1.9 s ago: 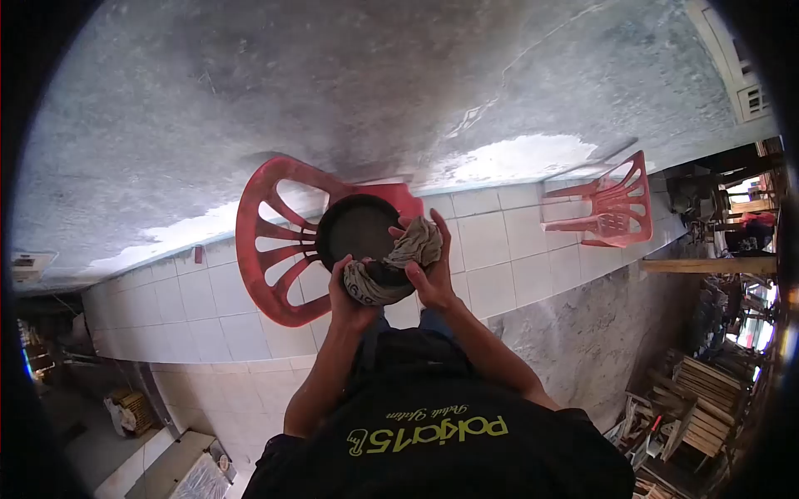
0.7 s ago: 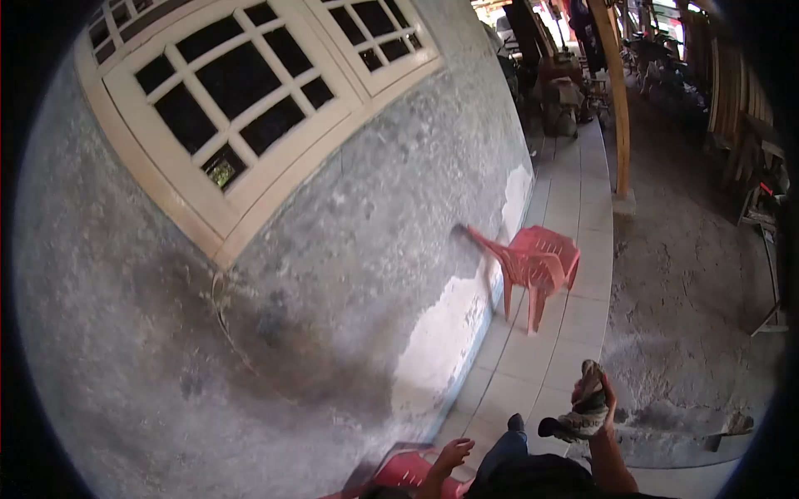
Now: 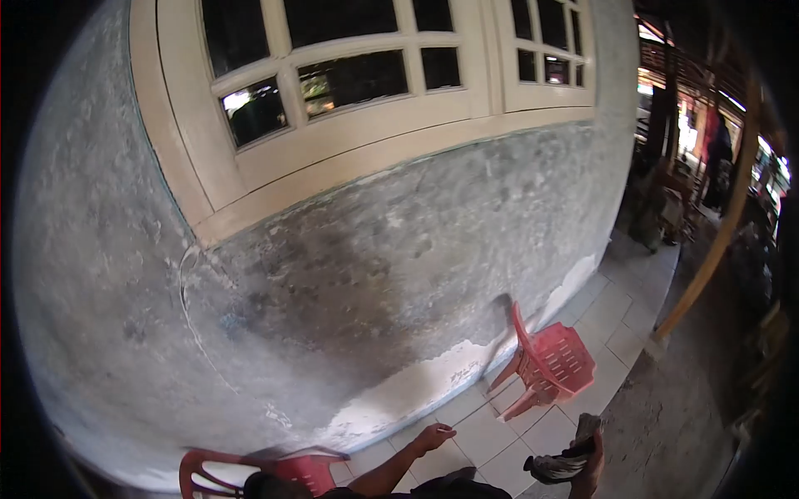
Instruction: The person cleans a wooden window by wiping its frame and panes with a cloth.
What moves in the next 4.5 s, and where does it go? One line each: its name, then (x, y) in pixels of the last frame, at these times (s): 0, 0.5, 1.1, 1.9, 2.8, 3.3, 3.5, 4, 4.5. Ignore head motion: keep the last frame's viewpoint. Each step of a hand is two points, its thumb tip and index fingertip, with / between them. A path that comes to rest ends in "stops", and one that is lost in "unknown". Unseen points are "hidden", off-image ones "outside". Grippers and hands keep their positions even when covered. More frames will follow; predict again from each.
grey and black cloth: (568, 458) (470, 277) (245, 186) (250, 256) (596, 368) (655, 387) (652, 425) (632, 494) (635, 483)
red plastic chair: (547, 366) (547, 366) (547, 366) (547, 366) (547, 366) (547, 366) (542, 363) (520, 377) (497, 391)
left hand: (456, 432)/(451, 433) (395, 456)/(392, 459) (373, 474)/(374, 470) (360, 471)/(359, 468) (424, 438)/(420, 439) (534, 357)/(512, 364) (534, 355)/(519, 348) (508, 380)/(496, 370) (480, 400)/(468, 392)
right hand: (600, 437)/(592, 432) (459, 269)/(450, 238) (200, 202)/(188, 185) (236, 261)/(224, 245) (617, 329)/(606, 319) (672, 360)/(665, 358) (671, 400)/(663, 399) (632, 477)/(621, 483) (629, 465)/(622, 467)

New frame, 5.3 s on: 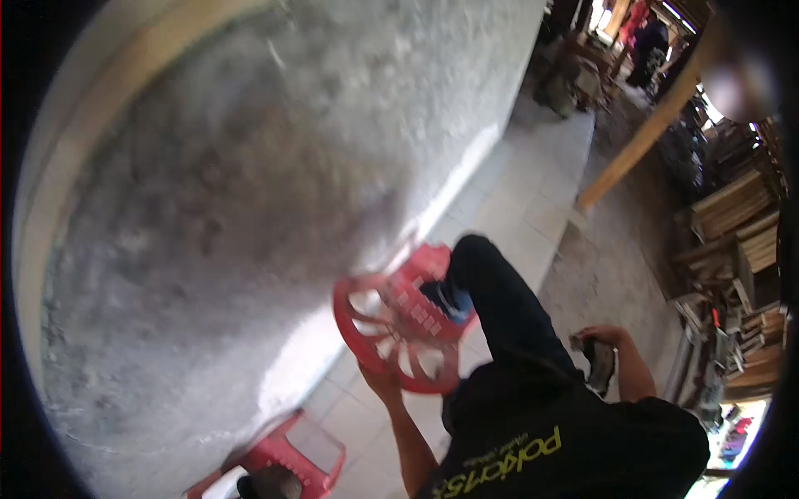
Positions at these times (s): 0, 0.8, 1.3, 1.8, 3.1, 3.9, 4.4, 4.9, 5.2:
grey and black cloth: (598, 363) (484, 85) (532, 131) (521, 129) outside outside outside outside outside
left hand: (395, 350)/(367, 346) (376, 312)/(340, 311) (378, 346)/(341, 343) (384, 345)/(349, 349) (286, 245)/(256, 279) (261, 237)/(267, 272) (328, 126)/(326, 133) (335, 103)/(333, 114) (316, 122)/(313, 128)
right hand: (580, 337)/(574, 339) (467, 51)/(455, 50) (528, 86)/(516, 80) (517, 81)/(503, 81) outside outside outside outside outside

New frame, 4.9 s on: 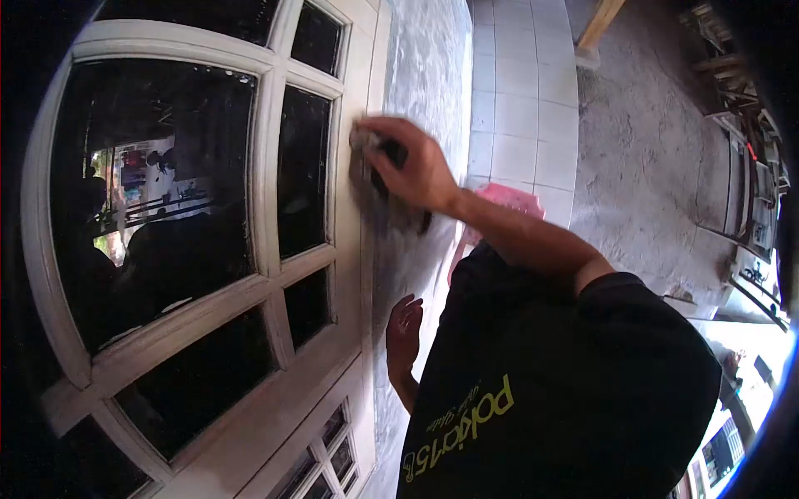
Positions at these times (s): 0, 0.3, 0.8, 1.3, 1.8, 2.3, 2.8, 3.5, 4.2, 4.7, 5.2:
grey and black cloth: (390, 175) (385, 192) (384, 216) (390, 229) (390, 238) (388, 245) (386, 218) (389, 227) (394, 258) (403, 215) (403, 199)
left hand: (419, 309)/(413, 296) (413, 315)/(406, 303) (431, 279)/(380, 262) (412, 281)/(390, 263) (414, 295)/(398, 286) (403, 301)/(389, 277) (391, 273)/(386, 253) (402, 286)/(391, 262) (405, 303)/(403, 275) (410, 262)/(410, 243) (419, 250)/(407, 229)
right hand: (372, 151)/(364, 124) (366, 170)/(365, 142) (363, 176)/(367, 150) (359, 191)/(366, 168) (361, 183)/(363, 169) (359, 189)/(364, 176) (359, 158)/(364, 150) (363, 172)/(369, 157) (366, 227)/(370, 209) (372, 163)/(382, 147) (367, 142)/(376, 128)

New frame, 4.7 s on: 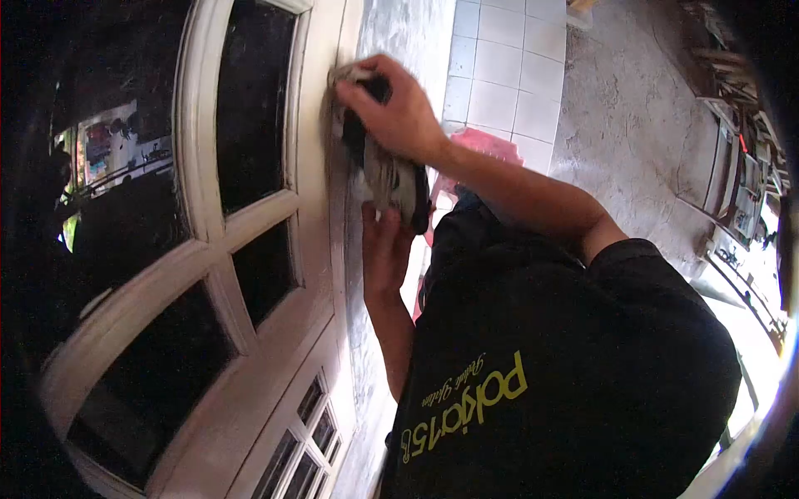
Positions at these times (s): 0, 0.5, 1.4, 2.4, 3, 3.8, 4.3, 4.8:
grey and black cloth: (381, 152) (381, 133) (379, 114) (370, 248) (372, 232) (378, 119) (385, 88) (392, 84)
left hand: (389, 209)/(387, 186) (400, 194)/(385, 169) (403, 185)/(381, 156) (404, 292)/(375, 247) (400, 279)/(378, 235) (406, 186)/(372, 164) (410, 162)/(393, 139) (397, 148)/(403, 132)
right hand: (344, 90)/(357, 73) (339, 65)/(351, 51) (332, 40)/(338, 22) (331, 211)/(320, 187) (328, 204)/(322, 177) (349, 45)/(359, 42) (353, 10)/(364, 9) (357, 7)/(367, 5)

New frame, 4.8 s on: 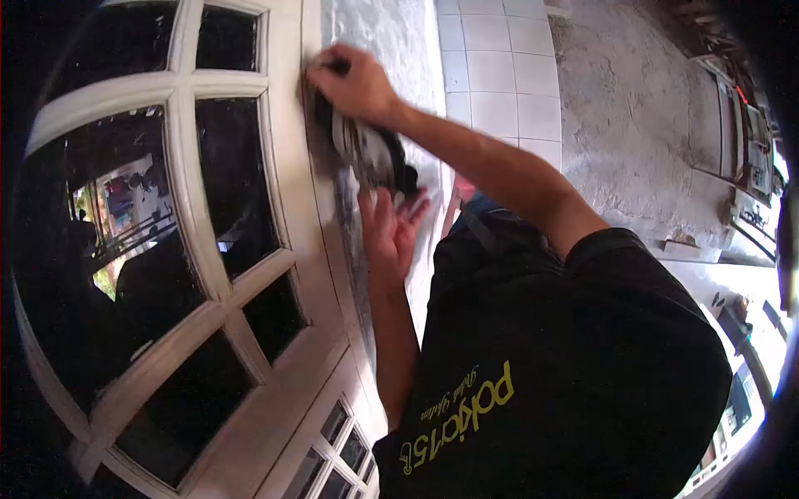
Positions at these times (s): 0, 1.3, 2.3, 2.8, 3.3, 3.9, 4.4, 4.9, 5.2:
grey and black cloth: (361, 135) (287, 260) (290, 237) (271, 248) (265, 260) (256, 165) (253, 238) (273, 299) (273, 302)
left hand: (375, 194)/(382, 175) (386, 255)/(359, 211) (375, 280)/(353, 208) (336, 289)/(340, 200) (354, 255)/(369, 179) (328, 209)/(353, 151) (319, 225)/(348, 172) (334, 248)/(362, 199) (326, 265)/(361, 208)
right hand: (311, 73)/(322, 65) (201, 225)/(175, 207) (194, 199)/(171, 180) (190, 212)/(168, 195) (208, 237)/(174, 231) (168, 124)/(155, 98) (183, 200)/(160, 184) (249, 289)/(218, 280) (232, 280)/(207, 268)

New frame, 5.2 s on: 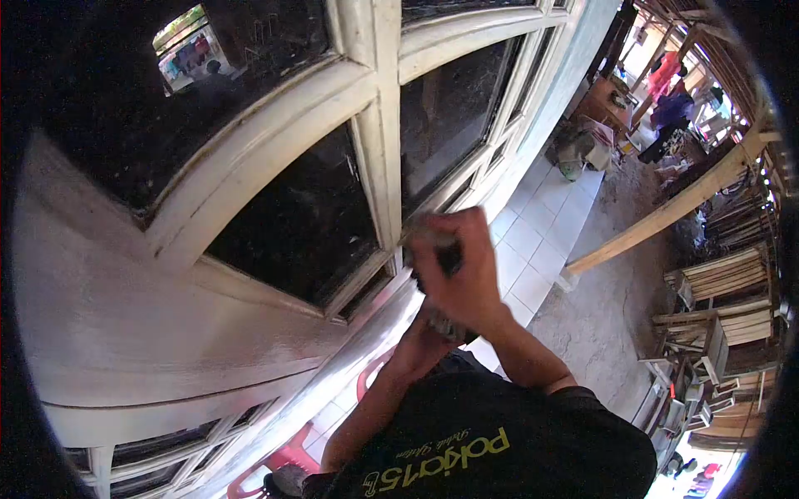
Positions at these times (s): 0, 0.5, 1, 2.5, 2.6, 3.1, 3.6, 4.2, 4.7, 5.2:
grey and black cloth: (441, 282) (444, 285) (486, 255) (498, 232) (504, 208) (514, 211) (512, 206) (495, 244) (465, 268) (428, 287)
left hand: (424, 299)/(456, 292) (428, 329)/(438, 305) (471, 319)/(459, 288) (467, 289)/(466, 264) (477, 271)/(473, 244) (497, 251)/(490, 240) (510, 265)/(493, 239) (494, 298)/(477, 267) (461, 316)/(447, 294) (448, 343)/(424, 311)
right hand: (421, 245)/(434, 224) (423, 249)/(431, 228) (477, 193)/(483, 176) (499, 167)/(509, 155) (519, 140)/(525, 134) (517, 147)/(519, 136) (519, 137)/(527, 131) (487, 176)/(495, 162) (455, 213)/(457, 192) (417, 248)/(424, 228)

